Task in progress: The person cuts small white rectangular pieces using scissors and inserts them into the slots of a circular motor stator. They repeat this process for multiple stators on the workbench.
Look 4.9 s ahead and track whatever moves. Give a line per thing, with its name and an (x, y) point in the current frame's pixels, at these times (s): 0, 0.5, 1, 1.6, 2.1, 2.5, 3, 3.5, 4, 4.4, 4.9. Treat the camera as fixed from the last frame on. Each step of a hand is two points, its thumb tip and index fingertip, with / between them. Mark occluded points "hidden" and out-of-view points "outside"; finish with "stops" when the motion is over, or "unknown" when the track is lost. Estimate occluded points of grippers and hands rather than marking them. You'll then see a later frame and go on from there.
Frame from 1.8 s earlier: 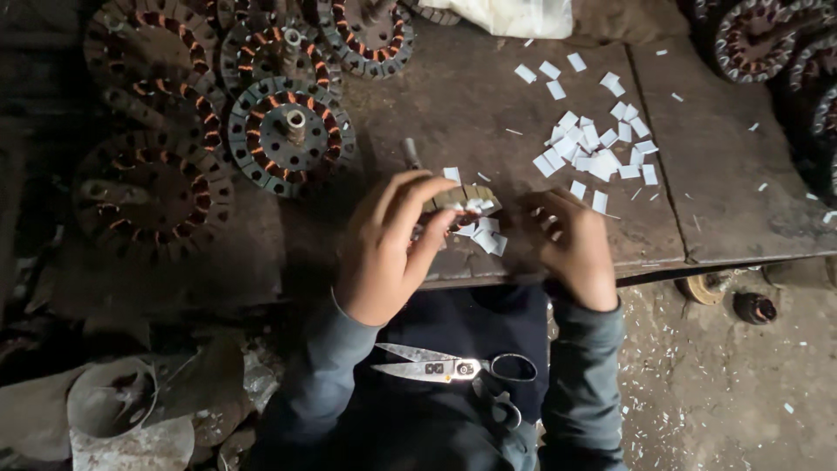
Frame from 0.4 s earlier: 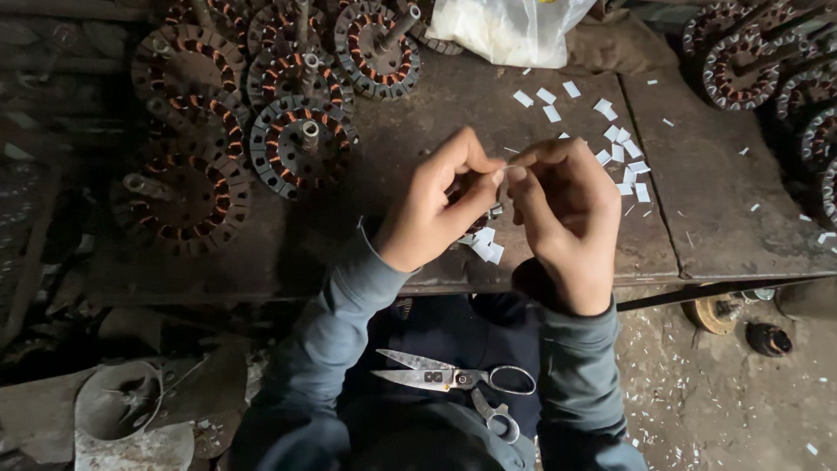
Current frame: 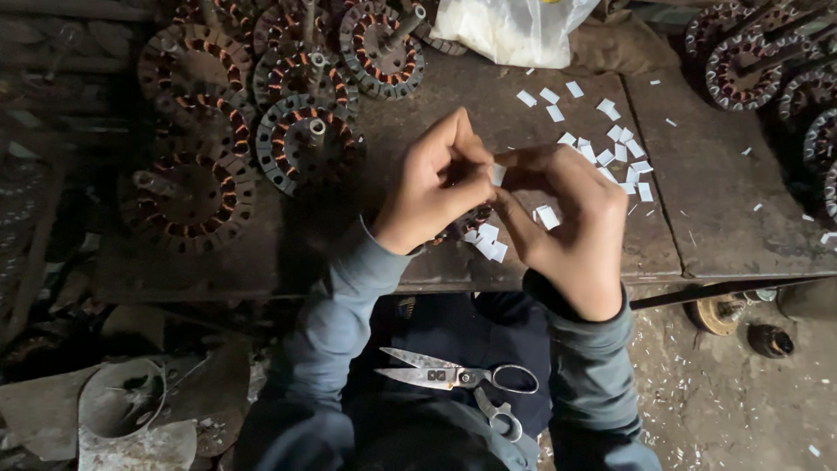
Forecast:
circular motor stator with copper windings: (460, 212) (460, 212) (464, 214) (467, 216) (451, 215) (449, 228) (445, 216) (456, 206) (438, 202) stops
small white insulation piece: (497, 174) hidden hidden (468, 220) (463, 226) (461, 221) hidden hidden hidden hidden hidden
small white insulation piece: hidden hidden hidden hidden hidden hidden hidden hidden (512, 196) (497, 148) (464, 155)
left hand: (494, 177)/(480, 159) (495, 161)/(482, 139) (509, 170)/(496, 148) (482, 173)/(474, 154) (456, 227)/(445, 195) (451, 245)/(445, 211) (437, 233)/(430, 203) (463, 215)/(471, 175) (468, 141)/(465, 134) (481, 161)/(486, 140) (455, 171)/(433, 169)
right hand: (500, 190)/(514, 165) (469, 222)/(479, 221) (470, 218)/(485, 215) (466, 234)/(481, 193) (469, 227)/(478, 203) (461, 238)/(476, 213) (512, 230)/(521, 220) (490, 237)/(497, 221) (517, 211)/(521, 196) (502, 167)/(507, 158) (474, 161)/(474, 157)

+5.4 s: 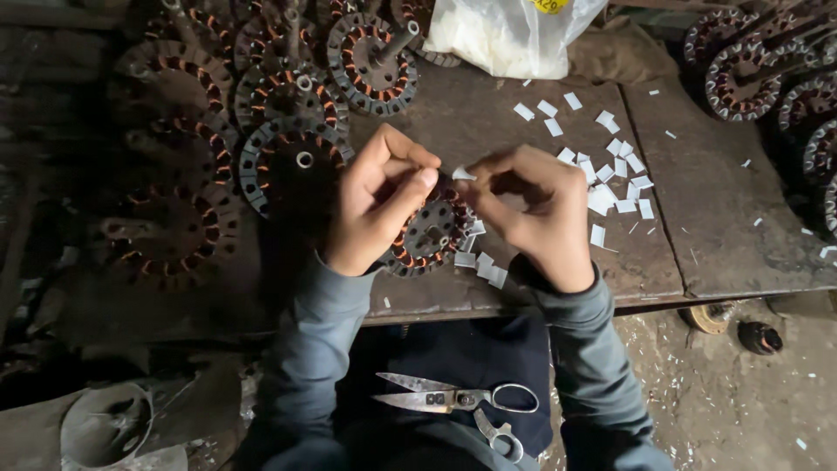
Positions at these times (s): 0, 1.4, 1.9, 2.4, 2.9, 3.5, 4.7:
small white insulation piece: (463, 174) (443, 182) (441, 181) hidden hidden hidden hidden
small white insulation piece: hidden hidden hidden (493, 194) (464, 174) (448, 188) hidden
left hand: (431, 178)/(424, 169) (425, 190)/(418, 185) (419, 187)/(410, 180) (454, 205)/(453, 176) (452, 188)/(448, 171) (441, 188)/(417, 194) (420, 176)/(418, 166)
right hand: (463, 191)/(472, 182) (461, 199)/(452, 173) (488, 236)/(488, 215) (505, 214)/(505, 213) (481, 187)/(481, 180) (460, 200)/(460, 179) (439, 199)/(440, 184)

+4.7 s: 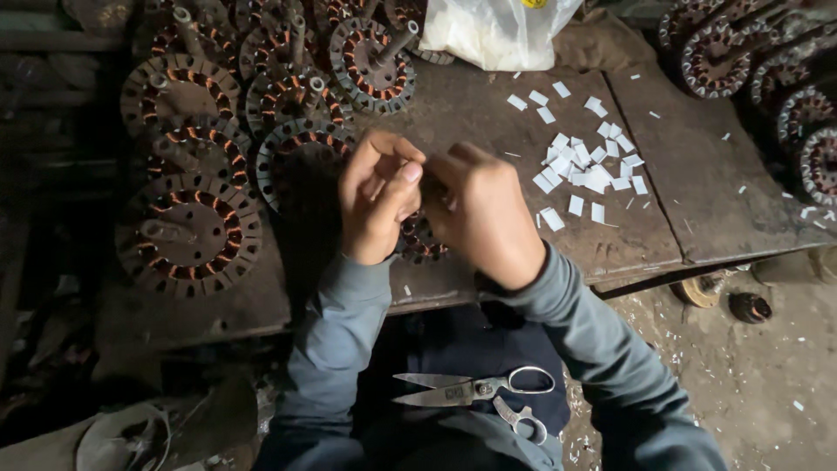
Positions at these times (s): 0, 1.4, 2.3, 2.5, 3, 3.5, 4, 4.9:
small white insulation piece: hidden hidden (447, 170) (443, 161) (429, 167) (423, 188) (428, 183) (437, 175)
left hand: (415, 169)/(413, 160) (382, 154)/(383, 145) (441, 181)/(438, 159) (432, 169)/(427, 154) (424, 177)/(408, 180) (409, 178)/(397, 171) (401, 162)/(398, 154) (380, 154)/(380, 145)
right hand: (434, 192)/(435, 177) (478, 241)/(482, 214) (473, 186)/(477, 174) (456, 174)/(461, 161) (447, 173)/(447, 172) (440, 201)/(441, 181) (431, 203)/(429, 186) (430, 193)/(425, 163)

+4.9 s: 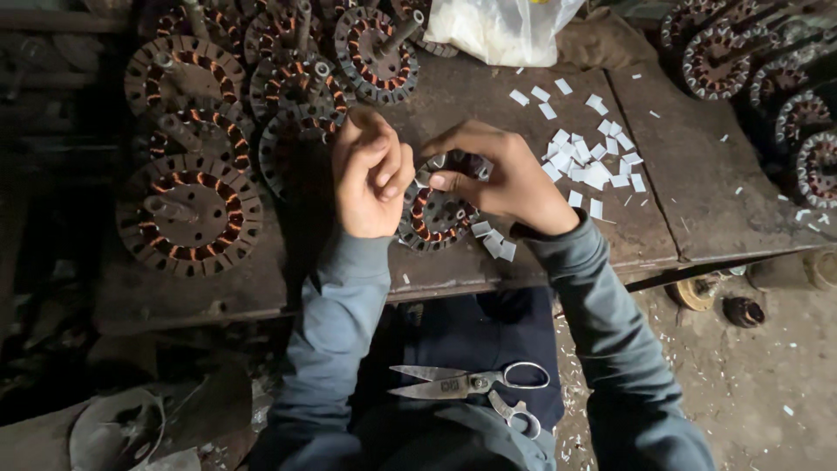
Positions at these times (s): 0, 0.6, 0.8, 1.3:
left hand: (379, 139)/(379, 129) (380, 141)/(378, 130) (382, 145)/(382, 134) (433, 184)/(421, 159)
right hand: (429, 181)/(425, 149) (426, 192)/(428, 157) (434, 189)/(433, 158) (501, 294)/(516, 275)

